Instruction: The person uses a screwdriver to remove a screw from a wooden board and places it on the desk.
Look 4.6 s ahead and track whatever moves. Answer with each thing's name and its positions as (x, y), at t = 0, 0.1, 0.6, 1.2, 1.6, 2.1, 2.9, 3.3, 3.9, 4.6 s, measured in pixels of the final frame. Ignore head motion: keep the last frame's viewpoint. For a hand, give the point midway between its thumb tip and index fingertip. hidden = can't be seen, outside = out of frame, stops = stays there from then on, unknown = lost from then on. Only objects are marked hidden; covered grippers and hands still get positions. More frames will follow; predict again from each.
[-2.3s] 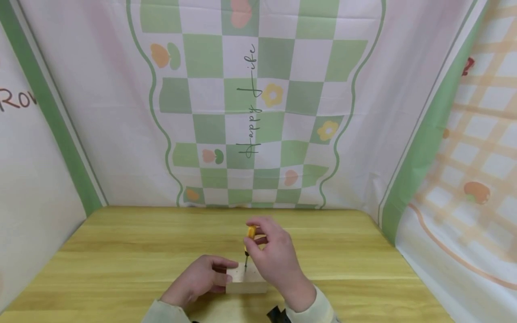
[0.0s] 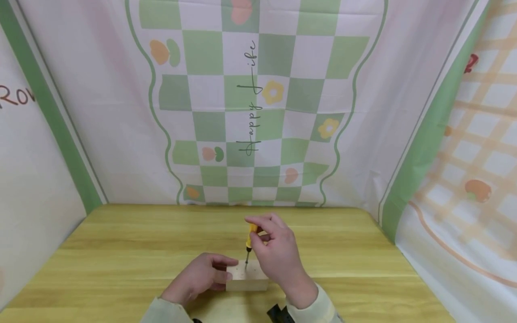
yellow-handled screwdriver: (250, 241) (250, 241) (280, 227) (333, 245) (340, 279) (341, 284) stops
right hand: (258, 226) (259, 226) (293, 208) (341, 224) (342, 256) (341, 264) (344, 267) (352, 225) (280, 257) (271, 270)

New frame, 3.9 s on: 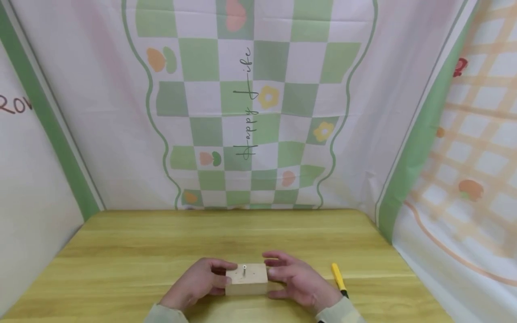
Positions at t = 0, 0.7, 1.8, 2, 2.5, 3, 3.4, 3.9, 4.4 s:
small metal screw: (244, 271) (244, 271) (245, 271) (245, 272) (245, 272) (245, 273) (246, 272) (246, 270) (235, 263)
left hand: (245, 275) (246, 274) (259, 266) (260, 267) (261, 266) (261, 268) (261, 265) (259, 265) (246, 253)
right hand: (278, 259) (270, 273) stops

